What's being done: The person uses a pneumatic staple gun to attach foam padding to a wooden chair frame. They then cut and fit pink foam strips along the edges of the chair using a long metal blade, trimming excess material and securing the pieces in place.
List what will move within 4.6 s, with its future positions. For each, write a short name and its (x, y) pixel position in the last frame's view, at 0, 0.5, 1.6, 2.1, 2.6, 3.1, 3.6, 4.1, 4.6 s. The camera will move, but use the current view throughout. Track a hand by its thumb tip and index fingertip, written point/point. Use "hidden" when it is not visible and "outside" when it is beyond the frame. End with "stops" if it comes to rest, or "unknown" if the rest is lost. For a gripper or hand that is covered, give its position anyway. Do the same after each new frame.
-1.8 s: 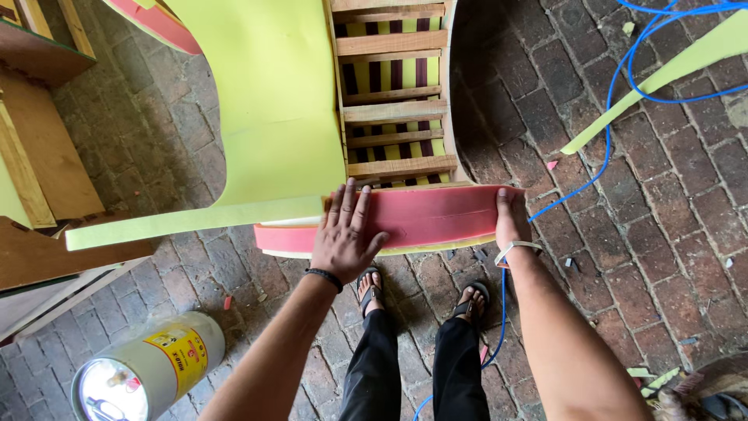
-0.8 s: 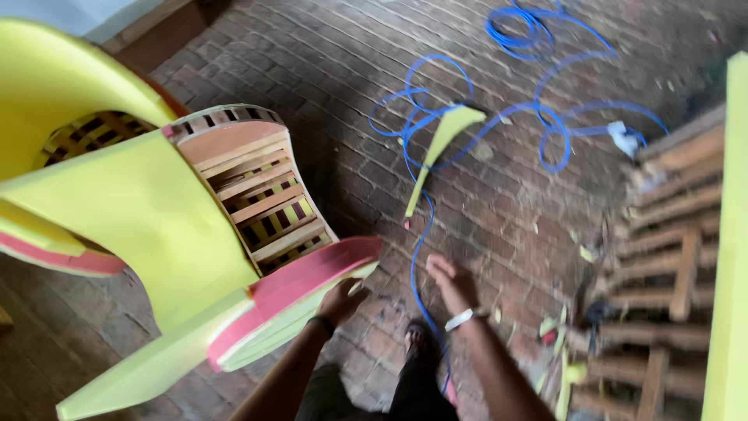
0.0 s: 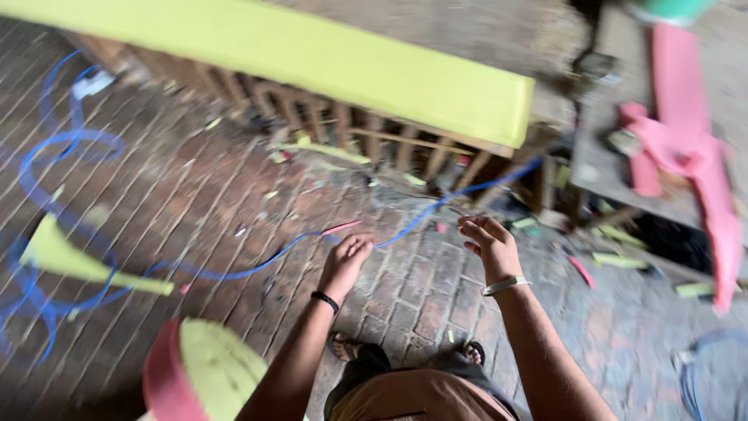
long metal blade: hidden outside outside outside outside outside (560, 160) (307, 198) (128, 246)
dark metal blade with taped handle: hidden (740, 177) (740, 177) (740, 177) (677, 168) (466, 83) (403, 22) (403, 22) hidden
left hand: (369, 245)/(373, 240) (577, 289)/(582, 288) (636, 214)/(637, 215) (681, 235)/(673, 235) (709, 211)/(691, 199) (593, 95)/(578, 101) (469, 245)/(445, 240) (278, 375)/(271, 377) (193, 331)/(182, 338)
right hand: (468, 226)/(463, 222) (688, 330)/(676, 323) outside outside outside (709, 227)/(702, 228) (557, 219)/(546, 217) (371, 227)/(369, 227) (227, 246)/(220, 242)

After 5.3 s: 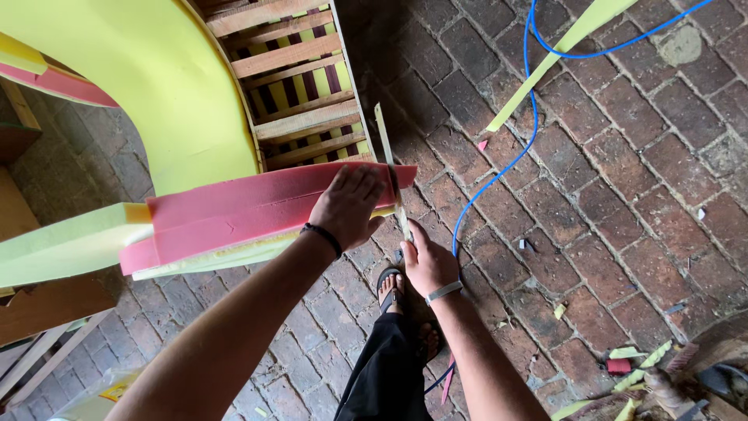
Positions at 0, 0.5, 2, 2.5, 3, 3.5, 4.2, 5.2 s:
long metal blade: (392, 170) (384, 156) (314, 105) (233, 134) (216, 159) (216, 171) (197, 181) (368, 167)
left hand: (382, 220)/(380, 181) (382, 222)/(379, 181) (210, 190)/(191, 177) (156, 201)/(151, 193) (153, 205)/(131, 199) (162, 210)/(131, 199) (176, 195)/(140, 201) (239, 186)/(189, 205)
right hand: (404, 242)/(411, 218) (399, 228)/(405, 207) (389, 154)/(387, 141) (318, 146)/(310, 137) (295, 149)/(269, 137) (288, 143)/(260, 139) (271, 157)/(244, 156) (415, 158)/(409, 155)

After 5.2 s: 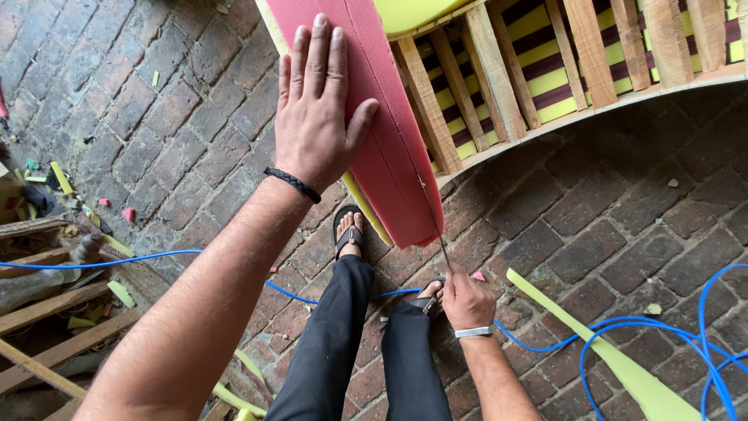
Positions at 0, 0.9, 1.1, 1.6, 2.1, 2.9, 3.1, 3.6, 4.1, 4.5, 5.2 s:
long metal blade: (432, 216) outside outside outside outside outside outside outside (424, 28) (507, 138) (576, 229)
thin pink foam trimming: hidden hidden hidden hidden hidden (396, 21) (401, 29) (408, 56) (479, 59) (489, 175) (503, 225)
left hand: (374, 104)/(332, 35) outside outside (326, 1)/outside outside (324, 19)/outside (325, 28)/outside (344, 64)/(329, 8) (362, 105)/(341, 44) (383, 158)/(359, 92) (384, 181)/(363, 114)
right hand: (447, 273)/(450, 264) outside outside outside outside outside (352, 1)/(381, 13) (376, 64)/(407, 69) (430, 146)/(446, 148) (459, 203)/(462, 218) (498, 245)/(492, 251)

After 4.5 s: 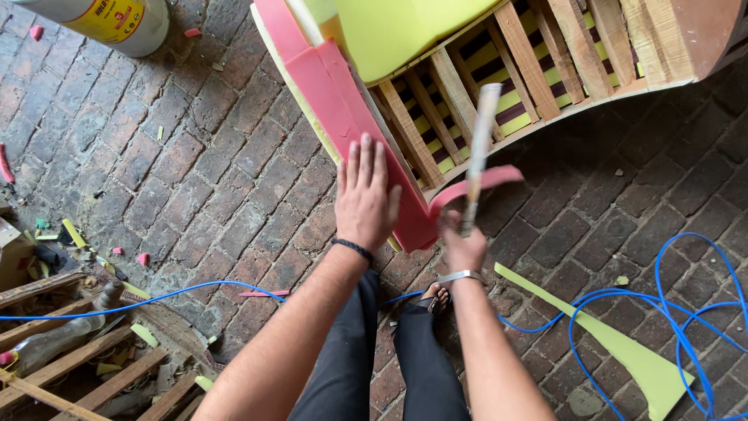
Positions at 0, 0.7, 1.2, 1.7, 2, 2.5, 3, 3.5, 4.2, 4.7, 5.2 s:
long metal blade: (480, 158) (541, 220) (467, 200) (496, 227) (523, 223) (518, 233) (502, 215) (347, 216) outside outside outside
thin pink foam trimming: (470, 185) (486, 223) (509, 283) stops
small pink foam offcut: hidden hidden (424, 244) (449, 246) (460, 238) (449, 250) (462, 298) (390, 351) (63, 284) outside outside
left hand: (393, 185)/(372, 140) (395, 201)/(375, 155) (395, 202)/(376, 156) (395, 203)/(376, 156) (393, 239)/(388, 227) (423, 257)/(424, 261) (473, 330)/(459, 298) (386, 374)/(375, 348) outside outside outside
right hand: (451, 211)/(455, 222) (485, 240)/(481, 245) (423, 235)/(435, 252) (454, 253)/(455, 264) (465, 251)/(467, 261) (463, 266)/(468, 271) (497, 324)/(493, 319) outside/(399, 384) outside outside outside

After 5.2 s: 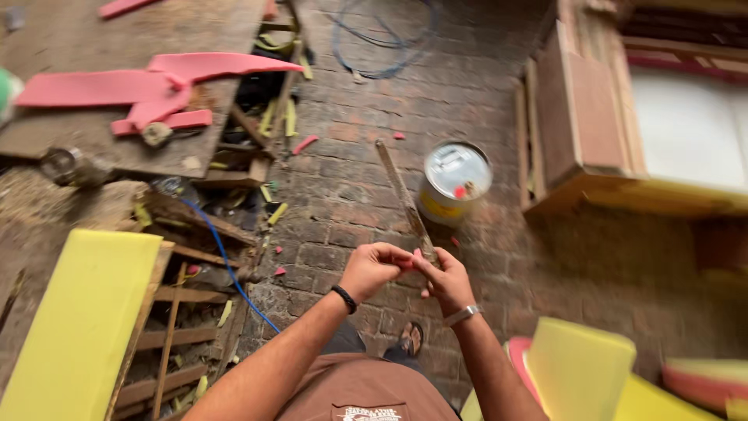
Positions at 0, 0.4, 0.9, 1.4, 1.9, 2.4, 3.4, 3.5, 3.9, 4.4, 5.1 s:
long metal blade: (404, 201) (333, 108) (364, 7) outside outside outside (171, 76) (170, 69) outside (15, 21) (97, 14)
long pink foam strip: (126, 6) (126, 6) (126, 6) (126, 6) (126, 6) outside (250, 89) (241, 96) (178, 66) (157, 98) (120, 10)
large irregular pink foam sheet: (158, 88) (158, 88) (158, 88) (158, 88) (158, 88) (158, 88) (158, 88) (158, 88) (158, 88) (158, 88) (112, 92)
small pink foam offcut: (411, 261) (350, 174) (323, 79) outside (266, 16) hidden hidden hidden hidden hidden hidden
left hand: (400, 269)/(408, 257) (351, 176)/(354, 172) (309, 66)/(317, 67) outside outside outside (271, 108)/(268, 113) (258, 104)/(256, 108) (208, 86)/(213, 95) (263, 146)/(264, 164) (217, 86)/(195, 96)
right hand: (416, 258)/(417, 257) (352, 165)/(357, 159) (364, 65)/(366, 58) outside outside outside (230, 58)/(237, 80) (222, 55)/(227, 76) (155, 22)/(157, 27) (117, 63)/(122, 60) (144, 39)/(149, 47)

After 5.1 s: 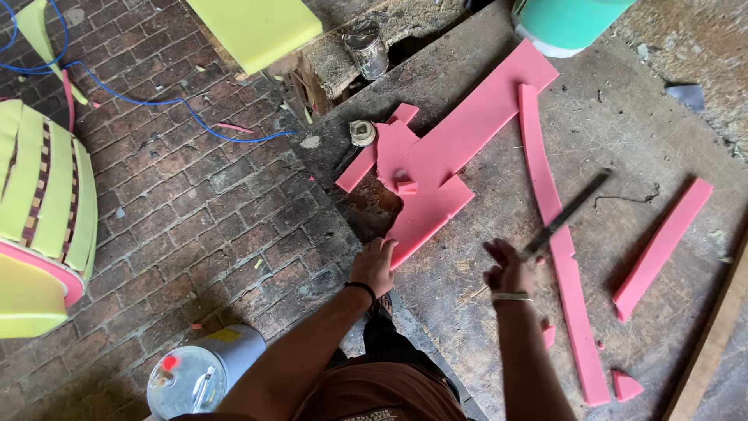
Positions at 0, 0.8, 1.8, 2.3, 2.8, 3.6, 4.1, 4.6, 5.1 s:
long metal blade: (567, 214) (426, 82) (145, 149) outside outside outside outside outside outside
large irregular pink foam sheet: (438, 164) (351, 189) (63, 202) outside outside outside outside outside outside
left hand: (389, 271)/(391, 240) (314, 303)/(315, 268) outside outside outside outside outside outside outside
right hand: (504, 241)/(498, 240) (388, 197)/(386, 192) (135, 163)/(133, 159) (19, 95)/(23, 94) outside outside outside outside outside

